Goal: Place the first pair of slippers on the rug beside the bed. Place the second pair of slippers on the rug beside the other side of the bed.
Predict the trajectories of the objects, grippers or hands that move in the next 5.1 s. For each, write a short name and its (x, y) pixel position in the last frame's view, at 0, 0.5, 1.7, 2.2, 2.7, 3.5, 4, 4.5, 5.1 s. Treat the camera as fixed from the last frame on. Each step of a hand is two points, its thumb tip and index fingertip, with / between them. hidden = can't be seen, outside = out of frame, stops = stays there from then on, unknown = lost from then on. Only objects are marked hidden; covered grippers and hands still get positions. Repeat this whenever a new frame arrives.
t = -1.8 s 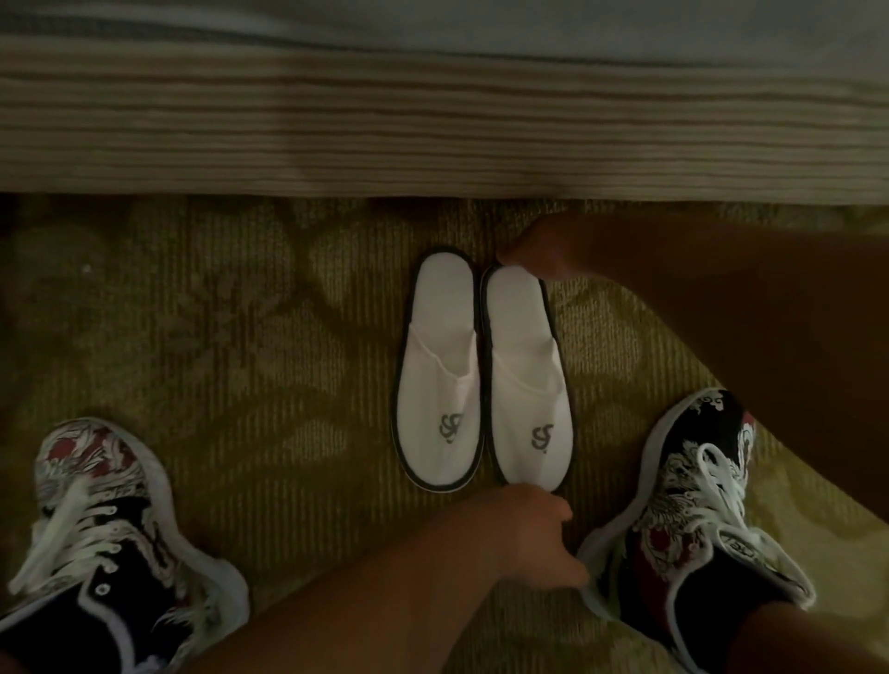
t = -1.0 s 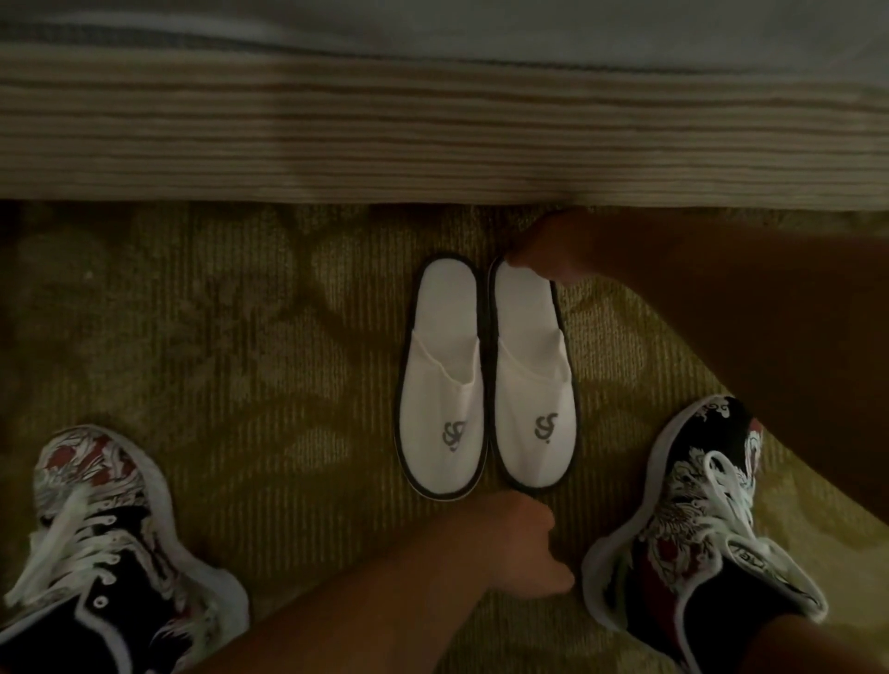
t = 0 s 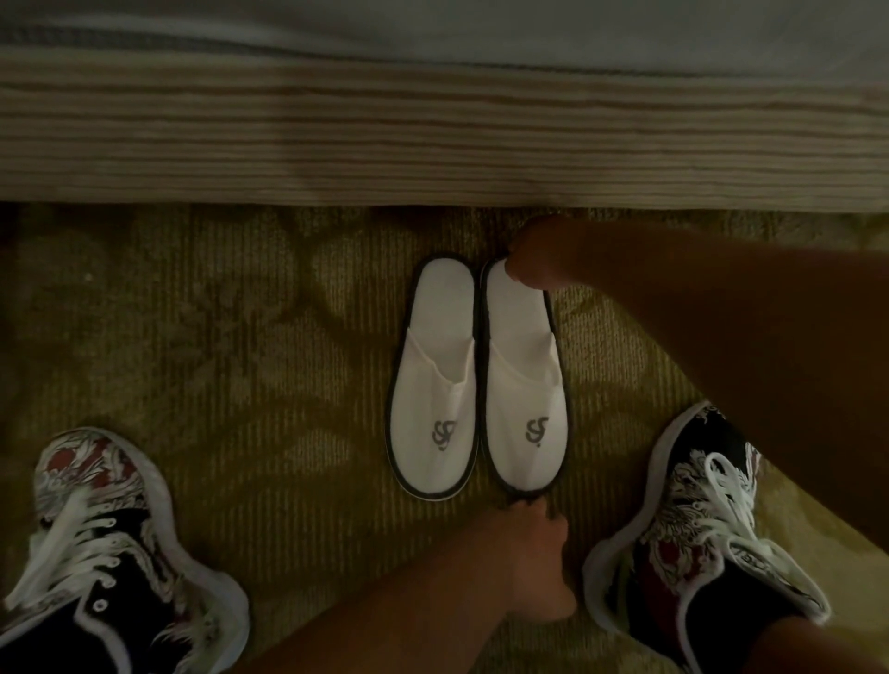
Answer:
right hand: (512, 257)/(523, 260) (507, 259)/(511, 246) unknown

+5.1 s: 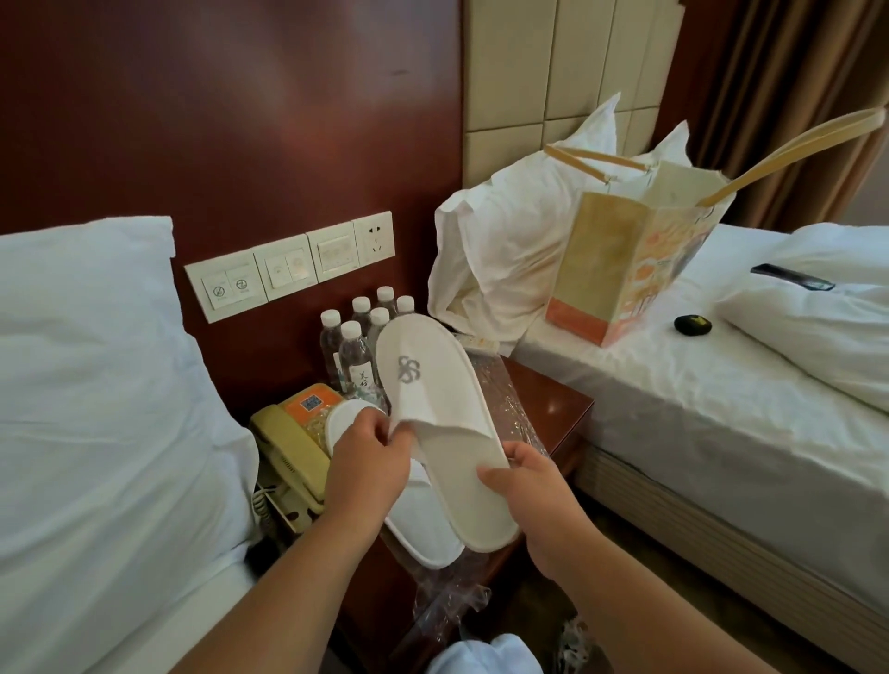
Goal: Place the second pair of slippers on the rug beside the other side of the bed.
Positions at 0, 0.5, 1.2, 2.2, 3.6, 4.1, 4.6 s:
white slipper with grey flower logo: (447, 431) (483, 440) (484, 443) (526, 445) (576, 367) (608, 359) (660, 346)
white slipper with grey flower logo: (403, 493) (403, 493) (403, 493) (402, 481) (604, 365) hidden hidden
left hand: (408, 415)/(393, 443) (448, 441)/(430, 456) (465, 417)/(434, 383) (431, 494)/(389, 458) (438, 312)/(463, 304) unknown
right hand: (478, 466)/(479, 455) (535, 416)/(519, 417) (525, 419)/(558, 422) (520, 459)/(522, 480) (571, 360)/(574, 312) unknown

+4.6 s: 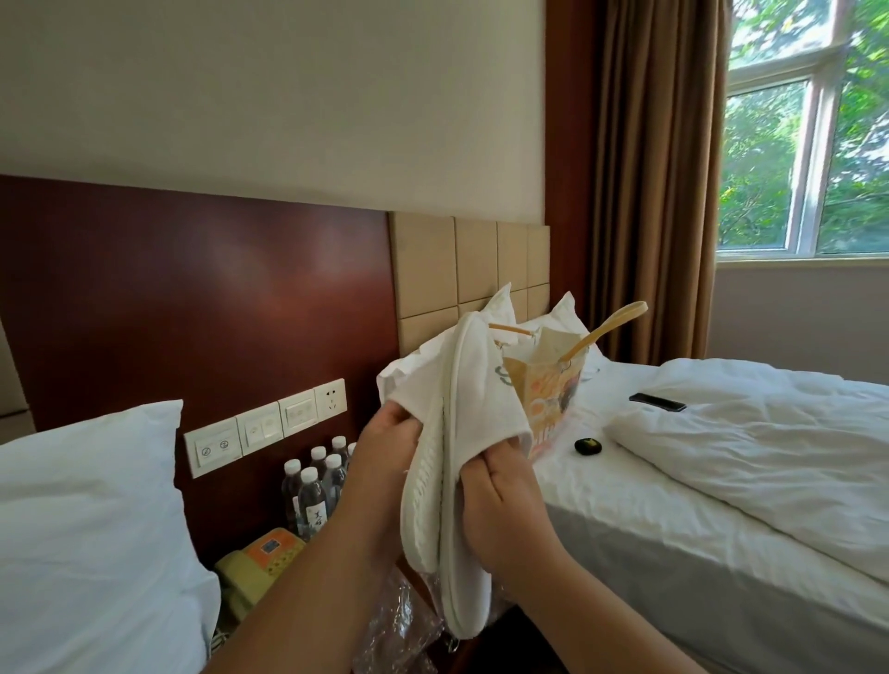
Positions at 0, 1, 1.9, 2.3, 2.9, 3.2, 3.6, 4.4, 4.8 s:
white slipper with grey flower logo: (475, 459) (535, 421) (548, 423) (557, 424) (590, 442) (613, 444) (667, 432) (646, 431) (708, 380)
white slipper with grey flower logo: (424, 445) (426, 404) (449, 420) (446, 418) (485, 434) (506, 443) (585, 506) (622, 580) (733, 516)
left hand: (430, 405)/(444, 381) (460, 424)/(458, 419) (462, 479)/(450, 489) (470, 477)/(442, 447) (519, 485)/(503, 478) (543, 498)/(530, 459) (548, 468)/(563, 443) (475, 398)/(492, 433) (521, 372)/(554, 397)
right hand: (469, 439)/(457, 400) (508, 452)/(505, 471) (535, 471)/(530, 462) (538, 470)/(532, 452) (508, 469)/(549, 434) (527, 460)/(583, 406) (602, 454)/(599, 414) (621, 474)/(610, 472) (695, 454)/(675, 440)

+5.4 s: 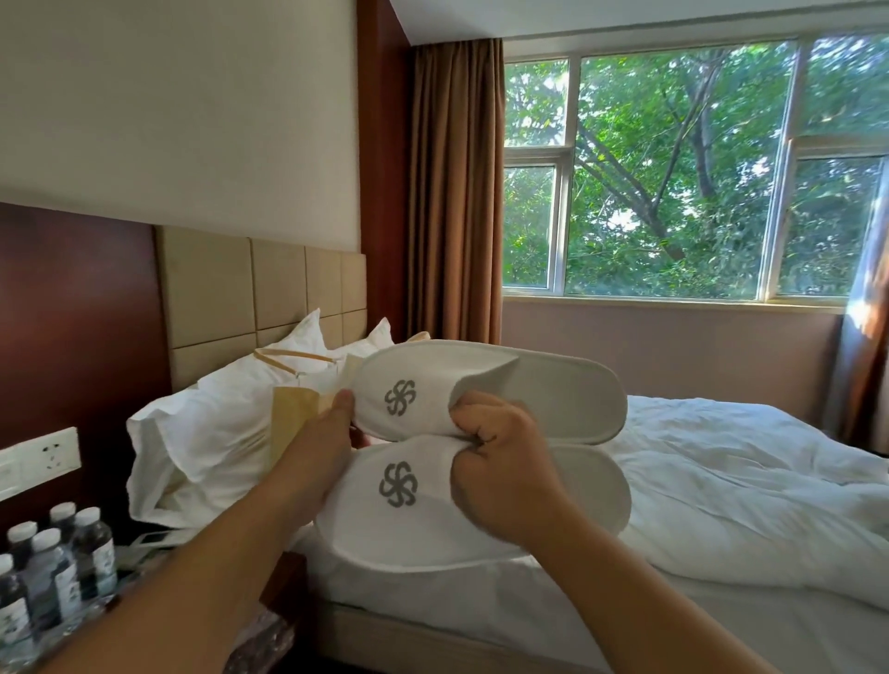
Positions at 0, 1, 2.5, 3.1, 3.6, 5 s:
white slipper with grey flower logo: (485, 393) (599, 381) outside outside outside outside
white slipper with grey flower logo: (465, 502) (587, 446) outside outside outside outside
left hand: (341, 382)/(371, 414) (509, 365)/(523, 389) (819, 105)/(858, 118) outside outside outside
right hand: (428, 441)/(441, 449) (597, 412)/(598, 400) outside outside outside outside

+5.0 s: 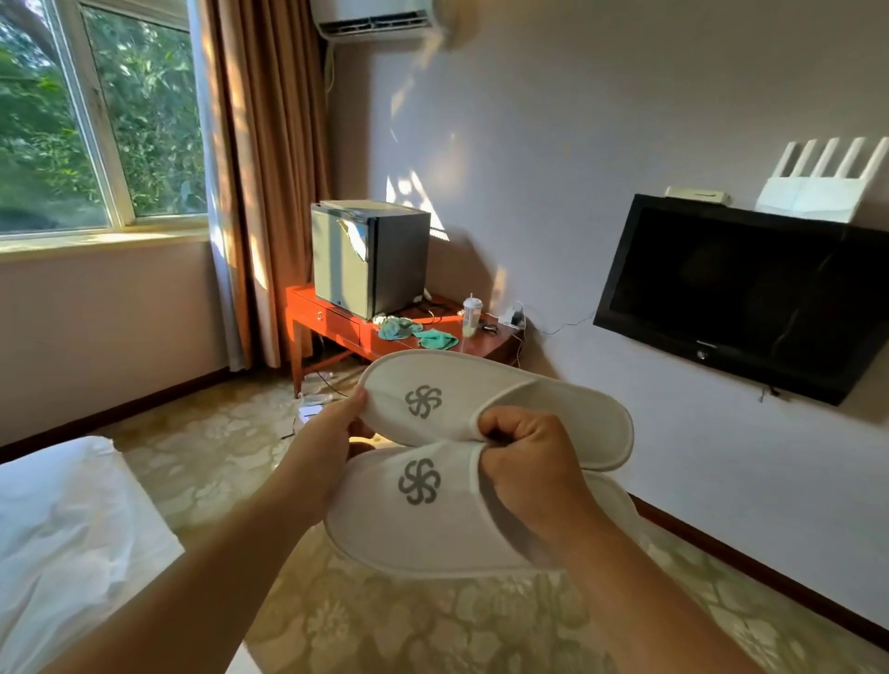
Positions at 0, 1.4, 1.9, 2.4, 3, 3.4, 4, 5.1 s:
white slipper with grey flower logo: (492, 407) (340, 256) (249, 229) (195, 207) (124, 193) (30, 203) outside outside
white slipper with grey flower logo: (476, 509) (347, 300) (259, 268) (208, 243) (130, 226) (47, 236) outside outside
left hand: (365, 386)/(383, 414) (275, 272)/(284, 286) (184, 249)/(194, 264) (132, 226)/(147, 239) (33, 191)/(21, 206) outside outside outside
right hand: (468, 459)/(456, 457) (339, 274)/(334, 271) (256, 243)/(260, 231) (196, 218)/(193, 216) (118, 211)/(113, 212) (36, 218)/(22, 222) outside outside

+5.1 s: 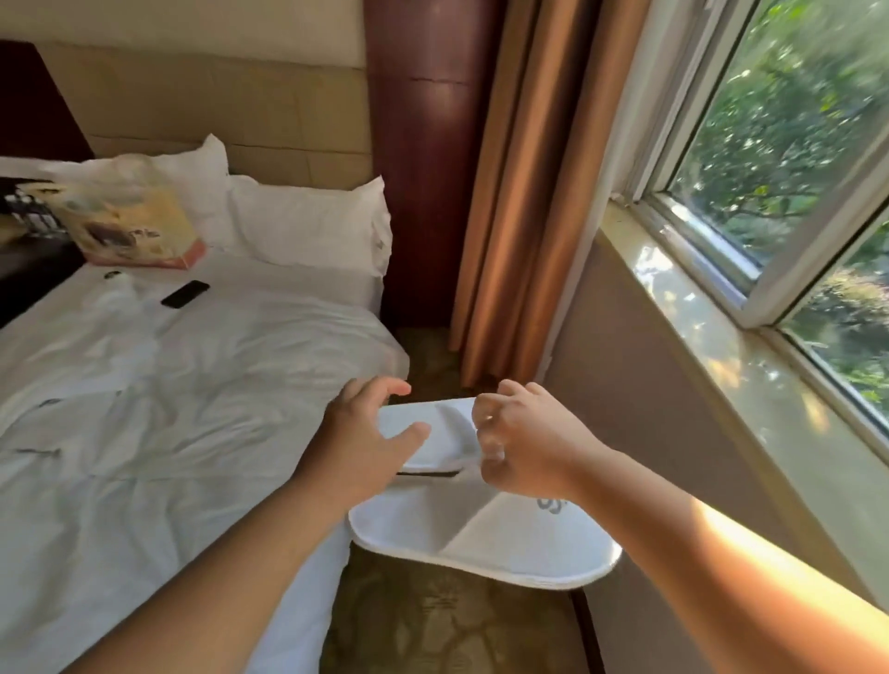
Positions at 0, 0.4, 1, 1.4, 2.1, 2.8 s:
white slipper with grey flower logo: (483, 528) (457, 509) (428, 583) (409, 627) (393, 648) (384, 650)
white slipper with grey flower logo: (458, 431) (439, 455) (424, 528) (412, 580) (400, 608) (384, 617)
left hand: (427, 423)/(413, 384) (376, 456)/(357, 484) (364, 554)/(356, 565) (354, 581)/(358, 594) (347, 581)/(342, 588) (352, 581)/(343, 594)
right hand: (489, 456)/(497, 462) (456, 475)/(464, 473) (426, 555)/(424, 556) (415, 606)/(404, 609) (402, 626)/(392, 626) (384, 587)/(386, 581)

